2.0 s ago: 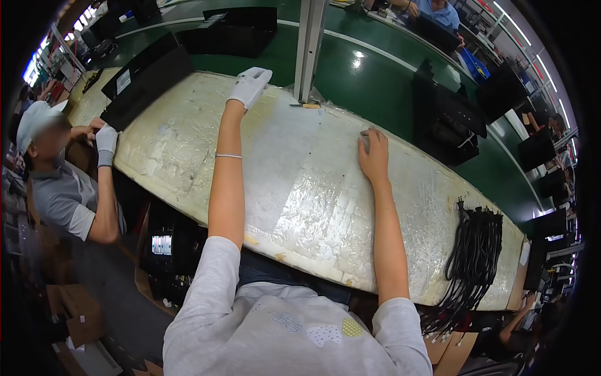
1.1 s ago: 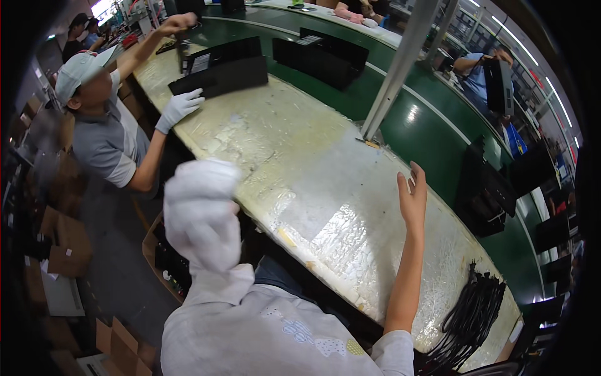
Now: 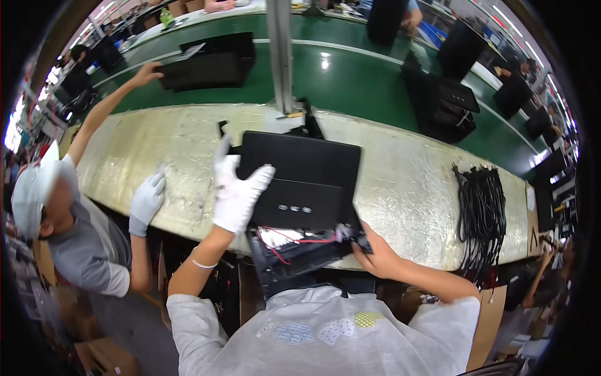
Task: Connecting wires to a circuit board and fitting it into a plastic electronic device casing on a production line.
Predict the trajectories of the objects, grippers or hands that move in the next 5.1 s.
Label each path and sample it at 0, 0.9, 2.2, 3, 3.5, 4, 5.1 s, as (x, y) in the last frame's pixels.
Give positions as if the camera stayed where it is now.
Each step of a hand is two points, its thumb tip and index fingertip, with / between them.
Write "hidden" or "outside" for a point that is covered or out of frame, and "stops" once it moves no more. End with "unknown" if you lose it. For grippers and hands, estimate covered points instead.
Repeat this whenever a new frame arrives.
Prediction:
black plastic casing with heat sinks: (300, 221) (360, 156) stops
black ribbed cover with circuit board: (299, 183) (346, 259) (358, 249) stops
black power cord: hidden hidden (437, 212) (393, 178) (403, 185) (392, 178) (395, 172)
left hand: (269, 168)/(245, 148) (309, 278)/(313, 271) (430, 73)/(446, 82) unknown
right hand: (355, 245)/(352, 219) (414, 254)/(410, 232) (432, 225)/(390, 226) (377, 232)/(380, 233) (382, 239)/(382, 234) (429, 230)/(425, 223) (398, 221)/(397, 217)

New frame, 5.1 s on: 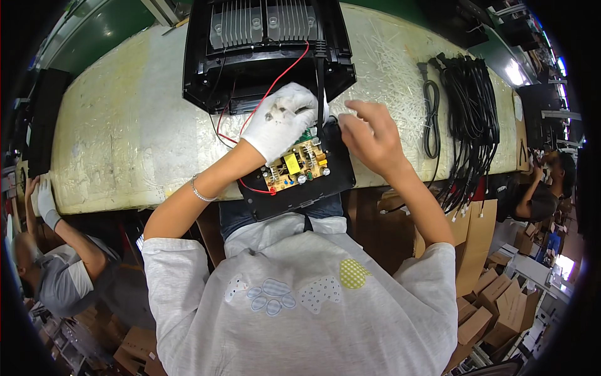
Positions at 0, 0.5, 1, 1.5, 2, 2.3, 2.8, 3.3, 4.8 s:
black ribbed cover with circuit board: (296, 171) (296, 171) (296, 171) (296, 171) (296, 171) (296, 171) (296, 171) (298, 158) (304, 152)
small white cable tie: (344, 113) (331, 107) (334, 110) (337, 109) (343, 107) (341, 109) (338, 108) hidden hidden
left hand: (311, 119)/(316, 110) (317, 115)/(322, 109) (309, 126)/(331, 108) (314, 127)/(333, 109) (315, 124)/(334, 115) (327, 110)/(332, 105) (336, 104)/(312, 100) (266, 216)/(274, 199) (276, 146)/(258, 126)
right hand: (348, 121)/(345, 116) (332, 123)/(328, 113) (341, 117)/(340, 108) (342, 117)/(341, 108) (342, 119)/(343, 110) (348, 115)/(348, 112) (344, 113)/(353, 113) (332, 126)/(318, 104) (295, 119)/(277, 107)

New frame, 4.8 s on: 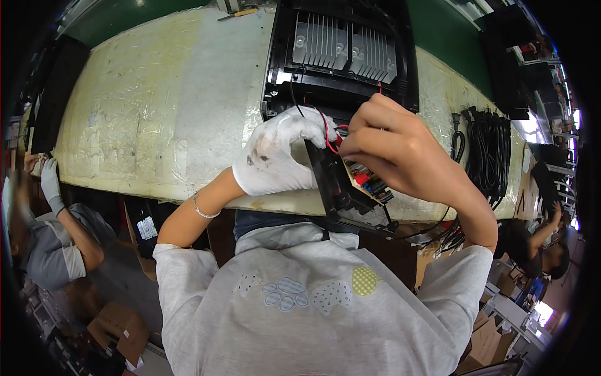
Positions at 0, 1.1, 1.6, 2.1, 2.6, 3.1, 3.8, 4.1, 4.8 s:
black plastic casing with heat sinks: (343, 55) (343, 55) (343, 55) (343, 55) (343, 55) (343, 55) (379, 73) (398, 13) outside
black ribbed cover with circuit board: (355, 186) (341, 167) (340, 164) (352, 179) (347, 172) (374, 202) (533, 52) outside hidden
black power cord: (403, 95) (403, 95) (403, 95) (403, 95) (403, 95) (403, 95) outside outside hidden
left hand: (328, 173)/(319, 152) (323, 165)/(320, 143) (320, 168)/(319, 143) (312, 172)/(329, 140) (319, 167)/(318, 148) (314, 167)/(332, 149) (327, 82)/(310, 21) (352, 8)/outside (352, 55)/(356, 23)
right hand: (359, 158)/(350, 146) (353, 155)/(344, 146) (348, 150)/(344, 140) (336, 138)/(314, 123) (364, 148)/(357, 143) (387, 234)/(412, 210) (402, 111)/(405, 73) (401, 79)/(399, 74) (387, 33)/(392, 26)

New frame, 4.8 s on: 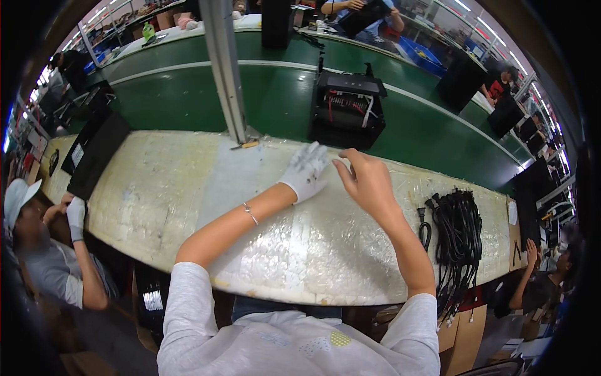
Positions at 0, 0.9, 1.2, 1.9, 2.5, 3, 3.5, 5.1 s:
left hand: (325, 179)/(327, 151) (316, 185)/(313, 168) (318, 181)/(314, 160) stops
right hand: (338, 164)/(342, 156) outside (340, 172)/(346, 149) (321, 162)/(326, 155) (322, 161)/(324, 158) (323, 162)/(325, 159) unknown

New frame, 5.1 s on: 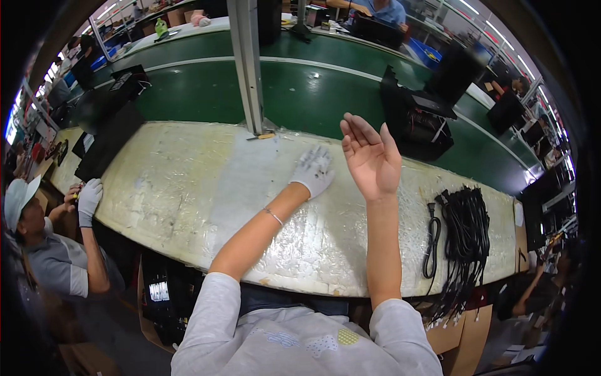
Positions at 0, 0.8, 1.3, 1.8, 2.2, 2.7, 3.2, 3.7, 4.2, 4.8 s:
black plastic casing with heat sinks: (108, 141) (108, 141) (108, 141) (108, 141) (108, 141) (108, 141) (151, 195) (298, 223) (331, 208) (331, 208)
black ribbed cover with circuit board: hidden hidden hidden hidden (99, 158) (99, 158) (139, 165) (308, 206) (350, 176) (312, 280)
left hand: (334, 171)/(328, 153) (333, 170)/(329, 152) (332, 175)/(328, 155) (315, 131)/(326, 128) (284, 99)/(331, 95) (147, 151)/(129, 136) (126, 168)/(120, 167) (280, 185)/(270, 167) (317, 169)/(309, 131) (267, 305)/(281, 284)
right hand: (386, 125)/(358, 116) (416, 136)/(355, 116) (444, 139)/(409, 113) (411, 133)/(384, 122) (300, 166)/(311, 128) (234, 206)/(241, 166) (199, 211)/(194, 179) (334, 278)/(337, 251) (382, 210)/(389, 175) (440, 251)/(448, 249)

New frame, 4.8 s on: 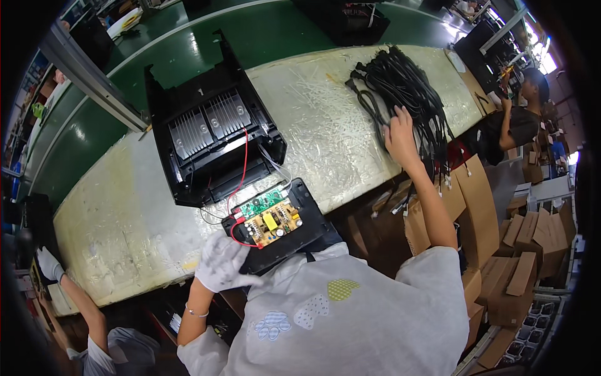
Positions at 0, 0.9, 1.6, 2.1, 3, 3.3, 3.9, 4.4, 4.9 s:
black power cord: (374, 115) (268, 130) (264, 139) (277, 135) (255, 127) stops
small white cable tie: hidden hidden hidden hidden (311, 119) (308, 117) (295, 164) (291, 164) (282, 170)
left hand: (251, 275)/(247, 249) (62, 55)/(81, 47) (79, 64)/(100, 60) (113, 52)/(137, 50) (271, 180)/(273, 178) (279, 179)/(286, 173) (282, 173)/(272, 165) (277, 175)/(271, 165) (267, 175)/(264, 173)
right hand: (388, 125)/(395, 120) (288, 180)/(266, 198) (289, 193)/(292, 189) (294, 197)/(293, 193) (314, 124)/(312, 118) (308, 121)/(307, 116) (300, 159)/(297, 161) (292, 164)/(292, 164) (292, 174)/(286, 173)

